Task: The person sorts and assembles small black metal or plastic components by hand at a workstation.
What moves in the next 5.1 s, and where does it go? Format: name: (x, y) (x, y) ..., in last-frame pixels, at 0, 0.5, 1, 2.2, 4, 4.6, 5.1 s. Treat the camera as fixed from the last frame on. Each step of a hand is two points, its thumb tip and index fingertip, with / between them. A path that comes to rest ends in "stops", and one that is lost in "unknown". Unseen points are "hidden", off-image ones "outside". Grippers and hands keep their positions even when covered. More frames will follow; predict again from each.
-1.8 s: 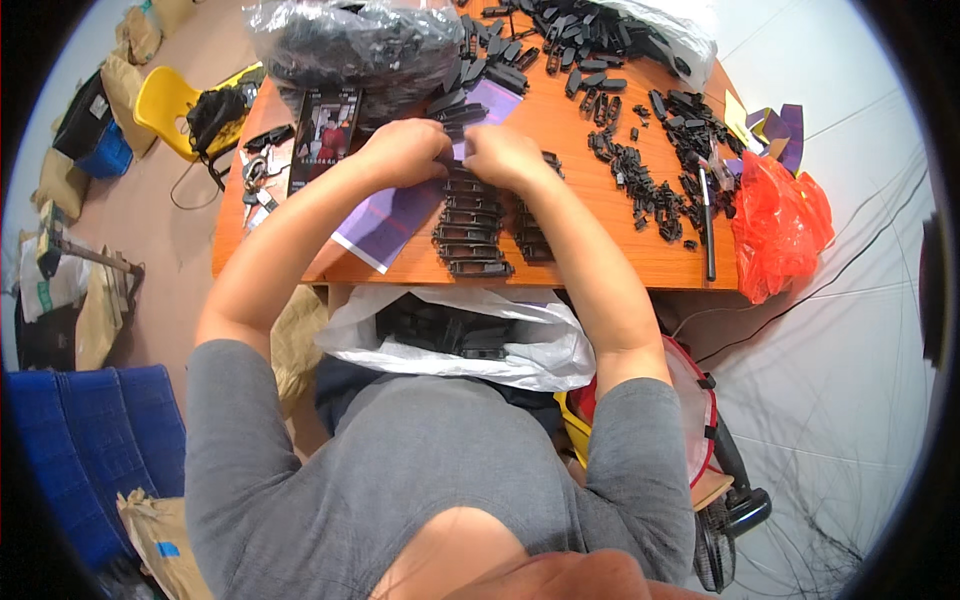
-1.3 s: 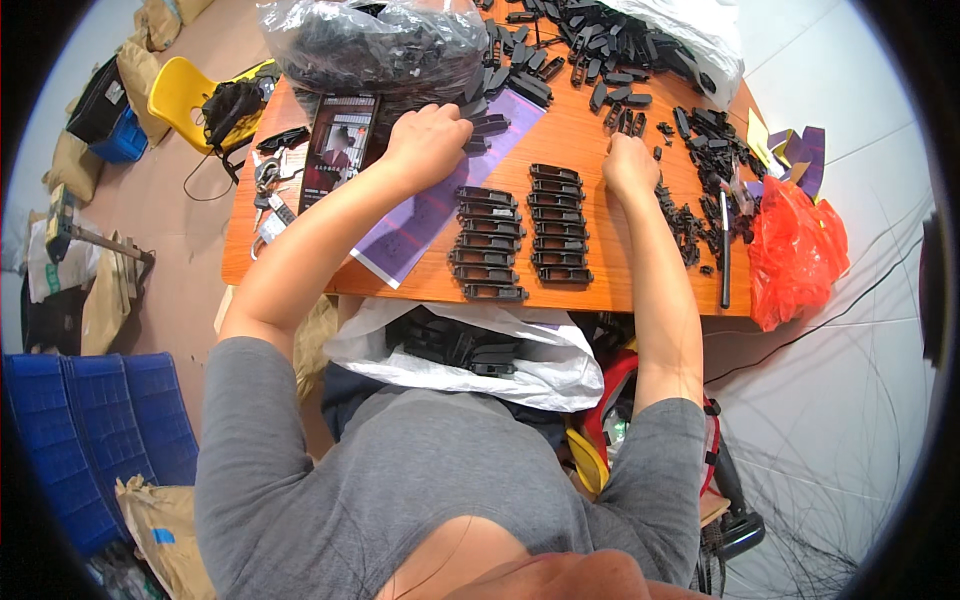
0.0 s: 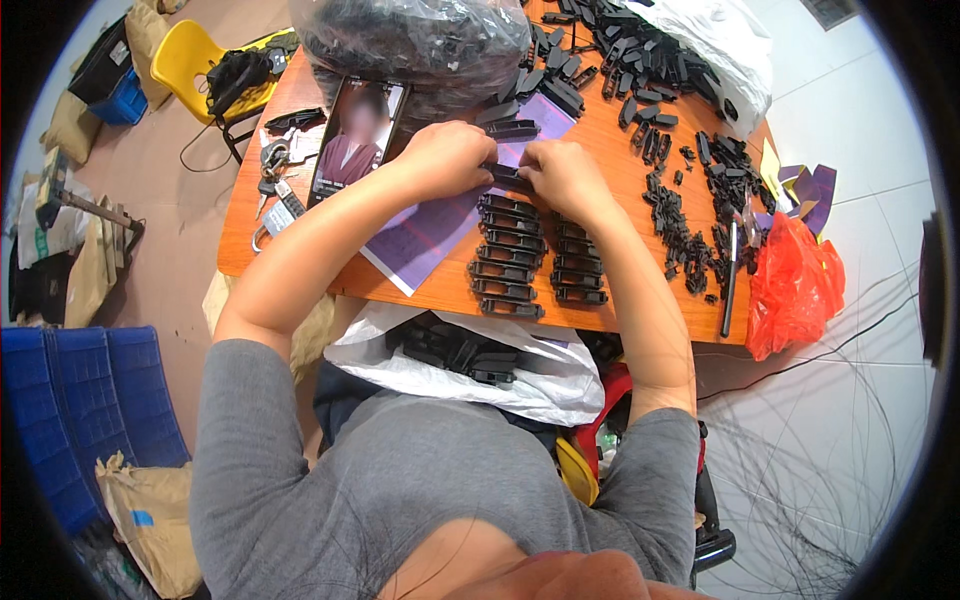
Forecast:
black oblong plastic housing: (511, 130) (511, 130) (519, 160) (515, 176) stops
black oblong plastic housing: (498, 112) (498, 112) (498, 112) (498, 112) (506, 164) (515, 165) (515, 165)
black oblong plastic housing: hidden hidden hidden hidden hidden (577, 107) (589, 127)
left hand: (483, 181)/(483, 161) (490, 171)/(495, 145) (495, 160)/(497, 153) (486, 174)/(483, 158) (483, 160)/(494, 155) (548, 100)/(544, 99) (535, 95)/(542, 88)
right hand: (530, 173)/(529, 170) (633, 153)/(630, 150) (649, 192)/(651, 186) (535, 161)/(536, 158) (531, 165)/(526, 157) (649, 154)/(648, 153) (660, 220)/(671, 223)

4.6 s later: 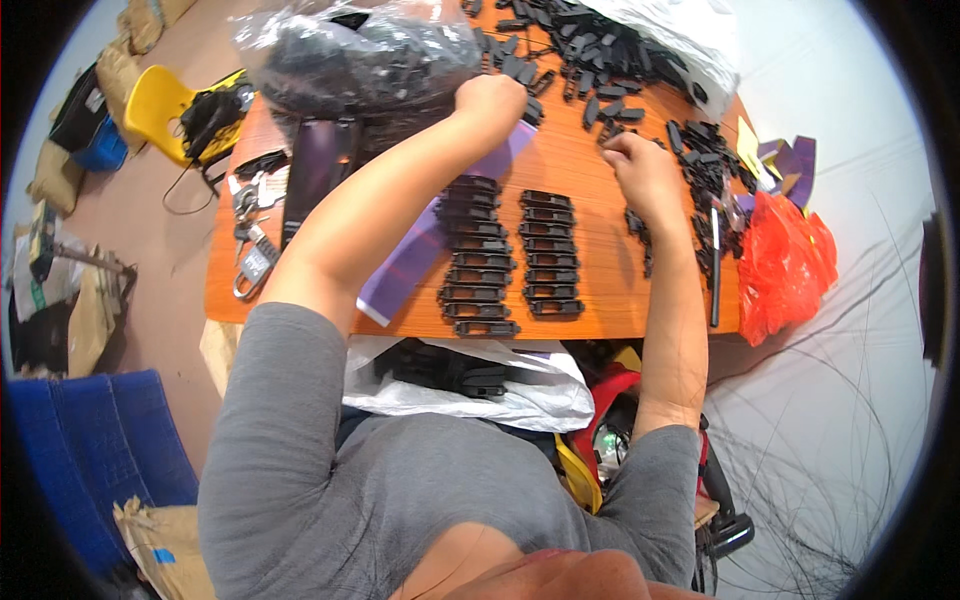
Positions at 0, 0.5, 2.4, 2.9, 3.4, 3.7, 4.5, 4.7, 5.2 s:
black oblong plastic housing: hidden (515, 123) (474, 161) (475, 163) hidden hidden hidden hidden hidden
black oblong plastic housing: (531, 115) (543, 135) (543, 135) (543, 135) (551, 137) (548, 156) (534, 166) (539, 170) (545, 183)
left hand: (504, 111)/(501, 110) (488, 109)/(495, 100) (449, 162)/(456, 160) (450, 164)/(457, 162) (525, 136)/(528, 134) (534, 155)/(550, 130) (515, 171)/(520, 156) (514, 173)/(519, 158) (520, 183)/(521, 169)
right hand: (610, 152)/(611, 151) (632, 216)/(644, 217) (496, 160)/(490, 154) (490, 151)/(490, 149) (644, 182)/(647, 182) (627, 168)/(623, 162) (553, 167)/(551, 164) (548, 160)/(548, 157) (576, 155)/(576, 155)

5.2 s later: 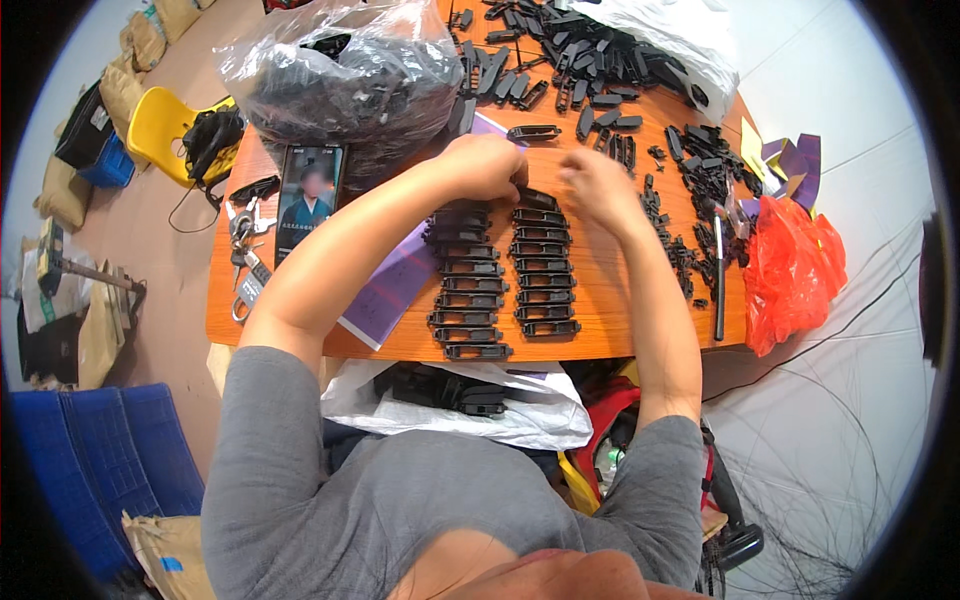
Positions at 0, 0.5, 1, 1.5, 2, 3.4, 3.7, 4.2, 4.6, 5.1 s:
black oblong plastic housing: (533, 133) (545, 149) (525, 186) (525, 188) (533, 190) (547, 193) stops
black oblong plastic housing: hidden hidden hidden hidden hidden hidden (521, 137) (500, 155) (495, 155) (498, 148)
small black plastic clip: hidden hidden hidden hidden hidden hidden hidden (556, 162) (505, 154) hidden
left hand: (512, 201)/(514, 185) (533, 159)/(538, 137) (511, 172)/(517, 159) (501, 188)/(508, 179) (512, 187)/(507, 180) (485, 111)/(482, 106) (510, 146)/(517, 133) (478, 159)/(500, 124) (475, 153)/(495, 117) (473, 156)/(490, 123)
right hand: (570, 168)/(570, 168) (629, 192)/(634, 195) (546, 172)/(545, 170) (548, 177)/(542, 172) (557, 175)/(554, 175) (646, 233)/(648, 224) (624, 216)/(628, 206) (566, 170)/(568, 164) (517, 154)/(511, 152) (509, 143)/(502, 140)

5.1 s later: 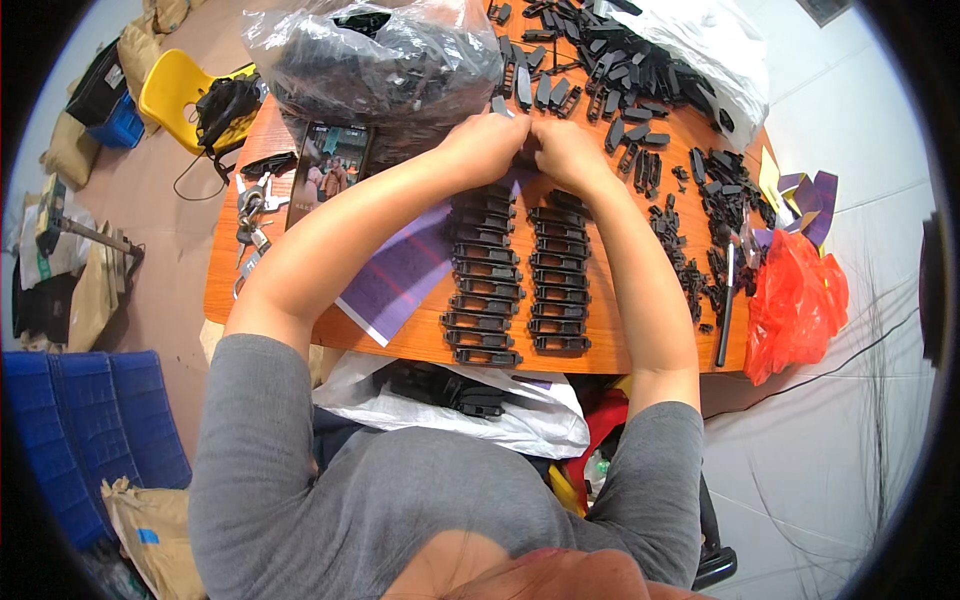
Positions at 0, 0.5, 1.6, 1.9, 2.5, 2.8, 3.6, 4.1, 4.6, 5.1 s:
black oblong plastic housing: (528, 148) (504, 177) (513, 181) stops
black oblong plastic housing: hidden hidden (570, 159) (567, 174) (572, 181) (574, 182) (568, 180) (557, 186) stops
black oblong plastic housing: (629, 157) (629, 157) (629, 157) (629, 157) (629, 157) (629, 157) (629, 157) (629, 157) (630, 164) (623, 236)
left hand: (504, 154)/(525, 123) (473, 158)/(476, 155) (557, 160)/(558, 139) (543, 175)/(551, 155) (547, 180)/(555, 165) (551, 182)/(557, 165) (541, 178)/(550, 164) (600, 161)/(594, 142) (627, 155)/(623, 145) (610, 218)/(621, 216)
right hand: (541, 146)/(533, 141) (587, 136)/(593, 141) (635, 191)/(638, 192) (629, 216)/(633, 204) (588, 182)/(587, 174) (590, 183)/(590, 176) (600, 168)/(600, 165) (644, 209)/(644, 197) (657, 216)/(656, 219) (632, 271)/(641, 267)

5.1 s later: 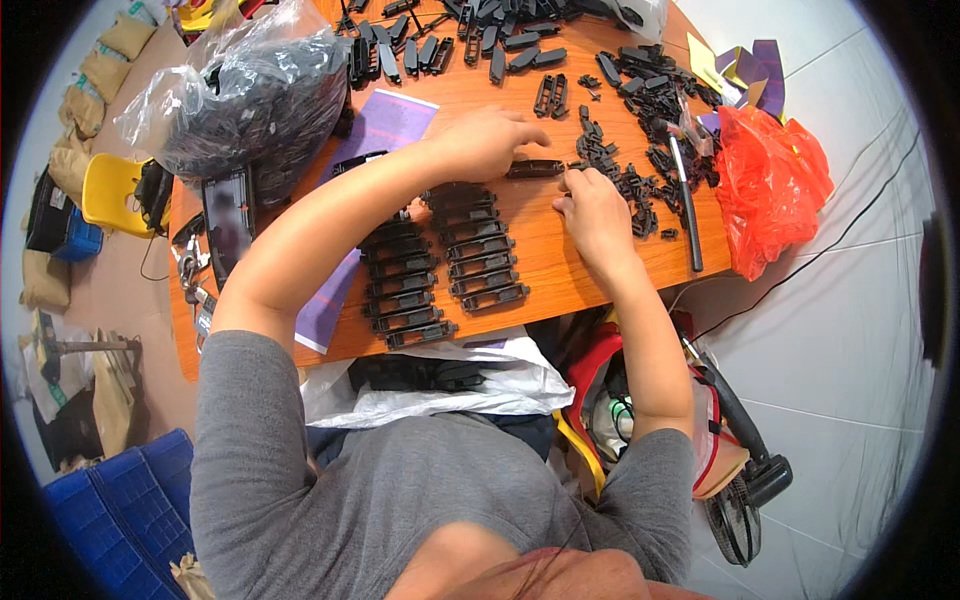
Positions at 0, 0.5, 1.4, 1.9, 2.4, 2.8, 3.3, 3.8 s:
black oblong plastic housing: (535, 169) (525, 181) (527, 184) (551, 205) (559, 241) stops
black oblong plastic housing: (545, 96) (545, 96) (545, 96) (545, 96) (546, 92) (544, 123) (541, 168) (543, 171)
small black plastic clip: (566, 186) (557, 194) (532, 178) hidden hidden hidden hidden hidden
small black plastic clip: hidden hidden hidden hidden (621, 201) (618, 199) (588, 177) (567, 164)
left hand: (516, 156)/(529, 149) (509, 188)/(522, 160) (503, 185)/(508, 169) (533, 224)/(541, 192) (549, 95)/(538, 79) (538, 131)/(548, 113) (520, 171)/(534, 152) (516, 172)/(522, 155)
right hand: (560, 201)/(568, 194) (561, 206)/(572, 199) (542, 177)/(542, 176) (627, 192)/(626, 184) (615, 211)/(623, 194) (622, 197)/(621, 187) (591, 185)/(588, 174) (574, 158)/(570, 160)

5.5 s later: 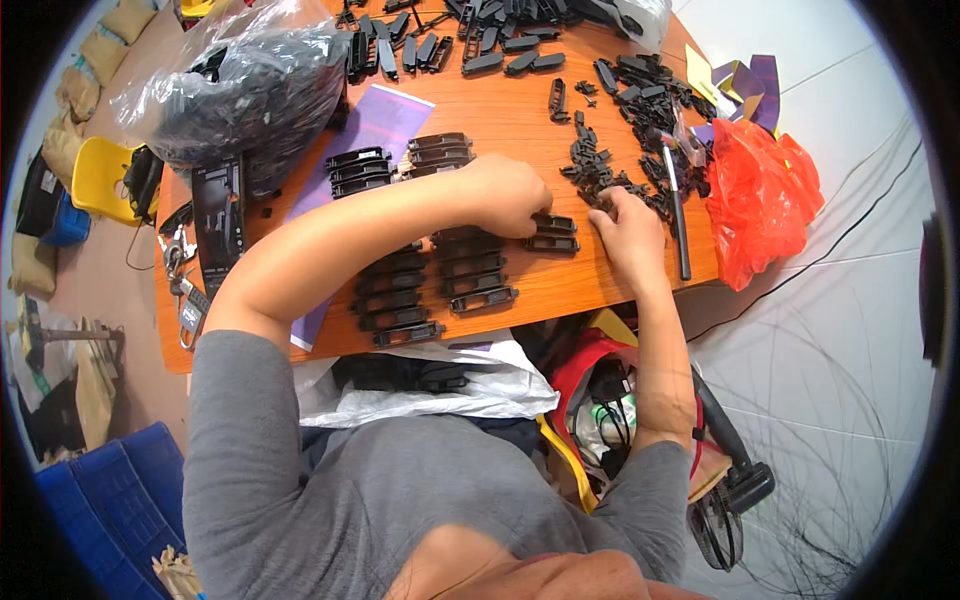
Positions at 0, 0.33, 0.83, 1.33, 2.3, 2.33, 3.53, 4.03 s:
black oblong plastic housing: (558, 100) (559, 109) (559, 155) (530, 183) (539, 185) (539, 184) (542, 215) (542, 215)
black oblong plastic housing: (482, 64) (482, 64) (482, 64) (482, 64) (482, 64) (482, 64) (493, 69) (533, 178)
small black plastic clip: hidden (612, 207) (606, 205) (575, 192) hidden hidden hidden hidden
small black plastic clip: hidden hidden hidden hidden hidden hidden (582, 151) (540, 166)
left hand: (522, 223)/(532, 211) (562, 93)/(543, 80) (548, 164)/(581, 132) (506, 180)/(516, 159) (519, 190)/(524, 172) (520, 191)/(524, 172) (481, 79)/(485, 73) (509, 164)/(517, 158)
right hand: (597, 212)/(604, 198) (607, 212)/(616, 202) (599, 211)/(603, 198) (564, 200)/(584, 193) (556, 175)/(558, 175) (556, 174)/(558, 174) (588, 160)/(590, 151) (548, 170)/(548, 163)

